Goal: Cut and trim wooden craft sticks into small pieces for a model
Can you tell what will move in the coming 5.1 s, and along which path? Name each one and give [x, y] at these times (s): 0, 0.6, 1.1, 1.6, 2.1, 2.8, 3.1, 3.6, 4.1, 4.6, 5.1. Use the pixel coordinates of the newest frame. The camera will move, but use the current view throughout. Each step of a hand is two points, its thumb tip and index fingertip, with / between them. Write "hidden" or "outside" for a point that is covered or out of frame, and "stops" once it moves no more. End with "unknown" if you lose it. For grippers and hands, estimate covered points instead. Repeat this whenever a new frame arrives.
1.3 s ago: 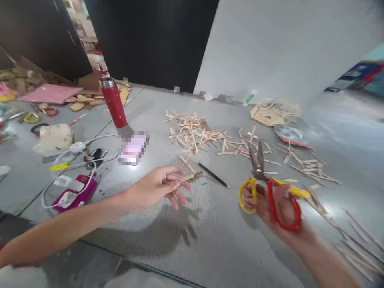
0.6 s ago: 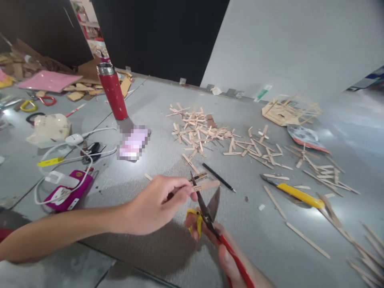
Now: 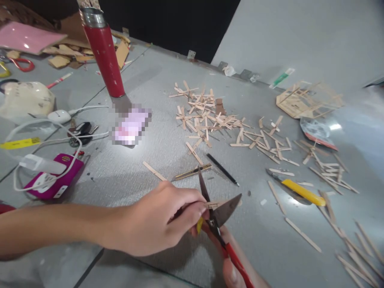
scissors with red and yellow handles: [216, 228] [217, 230] [217, 234] [217, 235] [217, 233] [217, 232] [216, 232] [219, 230] [222, 227] [222, 227] [222, 234]
wooden craft stick: [221, 204] [222, 206] [224, 211] [225, 211] [225, 210] [225, 209] [224, 209] [226, 202] [222, 193] [220, 193] [233, 216]
left hand: [204, 208]/[198, 231] [205, 211]/[203, 235] [206, 216]/[197, 239] [207, 215]/[194, 238] [207, 216]/[193, 238] [205, 214]/[193, 235] [206, 217]/[193, 236] [207, 206]/[205, 229] [209, 203]/[204, 228] [209, 202]/[203, 207] [219, 220]/[211, 231]
right hand: [219, 268]/[193, 220] [216, 263]/[193, 232] [210, 242]/[193, 247] [209, 242]/[192, 237] unknown

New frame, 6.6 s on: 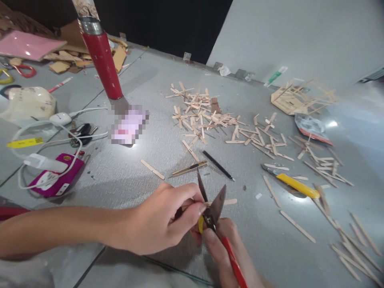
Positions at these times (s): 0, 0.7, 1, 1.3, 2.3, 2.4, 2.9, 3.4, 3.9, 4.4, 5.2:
scissors with red and yellow handles: [212, 223] [212, 224] [212, 223] [212, 223] [213, 219] [215, 217] [222, 203] [196, 193] stops
wooden craft stick: [220, 203] [220, 204] [220, 203] [220, 203] [216, 186] [215, 184] [213, 179] [210, 190] [214, 199] [216, 202] [196, 183]
left hand: [203, 207]/[201, 221] [204, 207]/[198, 221] [204, 208]/[197, 220] [204, 210]/[197, 220] [201, 192]/[196, 204] [199, 189]/[194, 202] [198, 185]/[194, 193] [203, 195]/[195, 206] [207, 208]/[196, 216] [208, 209]/[195, 216] [189, 188]/[185, 199]
right hand: [207, 228]/[199, 238] [206, 227]/[201, 245] [204, 225]/[199, 245] [202, 223]/[205, 249] [215, 228]/[187, 226] [213, 224]/[188, 223] [208, 199]/[218, 210] [215, 202]/[207, 202] [209, 205]/[203, 210] [208, 207]/[203, 214] [222, 178]/[213, 176]

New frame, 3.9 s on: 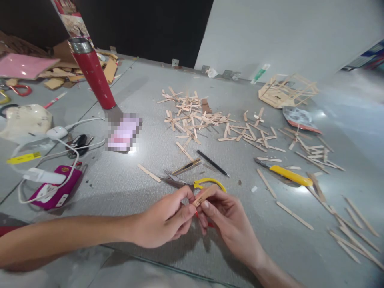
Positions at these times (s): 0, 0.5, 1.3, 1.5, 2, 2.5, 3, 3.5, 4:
wooden craft stick: [205, 195] [207, 197] [190, 182] [180, 165] [174, 159] [174, 162] [177, 168] stops
brass-colored tweezers: [186, 167] [186, 167] [186, 167] [184, 166] [189, 157] [184, 164] [181, 172] stops
left hand: [199, 204]/[191, 214] [199, 205]/[190, 213] [184, 187]/[181, 198] [176, 176]/[172, 188] [167, 165]/[166, 177] [169, 167]/[167, 180] [172, 169]/[168, 183] stops
right hand: [200, 201]/[196, 206] [199, 203]/[196, 210] [215, 175]/[207, 174] [198, 170]/[183, 165] [199, 166]/[195, 164] [196, 175]/[190, 174] [191, 186]/[181, 176] [191, 187]/[180, 178] [194, 189]/[181, 178]

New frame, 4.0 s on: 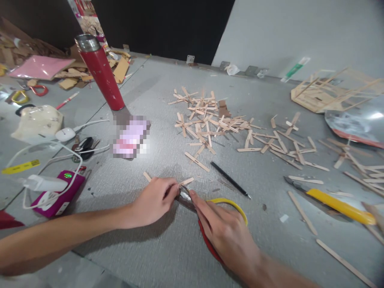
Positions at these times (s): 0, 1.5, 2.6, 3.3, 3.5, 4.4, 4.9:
wooden craft stick: [185, 182] [187, 182] [184, 184] [188, 178] [195, 190] [192, 181] [189, 175]
brass-colored tweezers: [193, 198] [193, 199] [189, 198] [217, 206] [217, 192] [226, 170] [212, 178]
left hand: [180, 185]/[173, 200] [180, 186]/[174, 202] [179, 187]/[173, 204] [181, 185]/[181, 200] [186, 197]/[188, 210] [185, 187]/[181, 196] [186, 179]/[185, 177]
right hand: [205, 210]/[189, 194] [208, 212]/[189, 194] [209, 213]/[186, 194] [207, 202]/[206, 195] [201, 194]/[197, 200] [221, 177]/[216, 187] [227, 186]/[208, 173]

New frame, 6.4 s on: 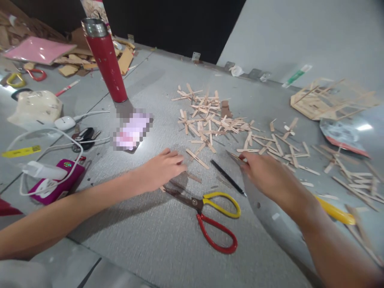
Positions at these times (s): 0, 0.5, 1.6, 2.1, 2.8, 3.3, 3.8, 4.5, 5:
brass-colored tweezers: [239, 159] [248, 163] stops
yellow utility knife: [334, 212] [307, 193] [204, 181] [202, 177] [203, 182] stops
left hand: [167, 170]/[177, 174] [162, 179]/[179, 173] [187, 194]/[185, 168] [188, 197]/[183, 169] unknown
right hand: [246, 164]/[240, 161] [303, 184]/[293, 186] [212, 186]/[198, 175] [212, 187]/[198, 174] [219, 196]/[193, 175] [219, 194]/[194, 175] [220, 193]/[195, 176] [214, 192]/[194, 175] [214, 191]/[194, 175]

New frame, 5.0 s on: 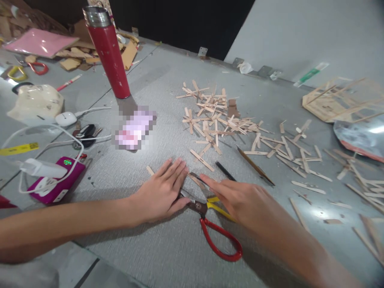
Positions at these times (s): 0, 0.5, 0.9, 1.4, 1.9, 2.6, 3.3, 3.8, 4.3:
right hand: [219, 195]/[198, 178] [226, 192]/[199, 179] [225, 196]/[199, 177] [230, 201]/[201, 179] [222, 197]/[197, 177] [224, 198]/[196, 176] [225, 200]/[197, 178] [229, 198]/[200, 175] [223, 197]/[197, 176]

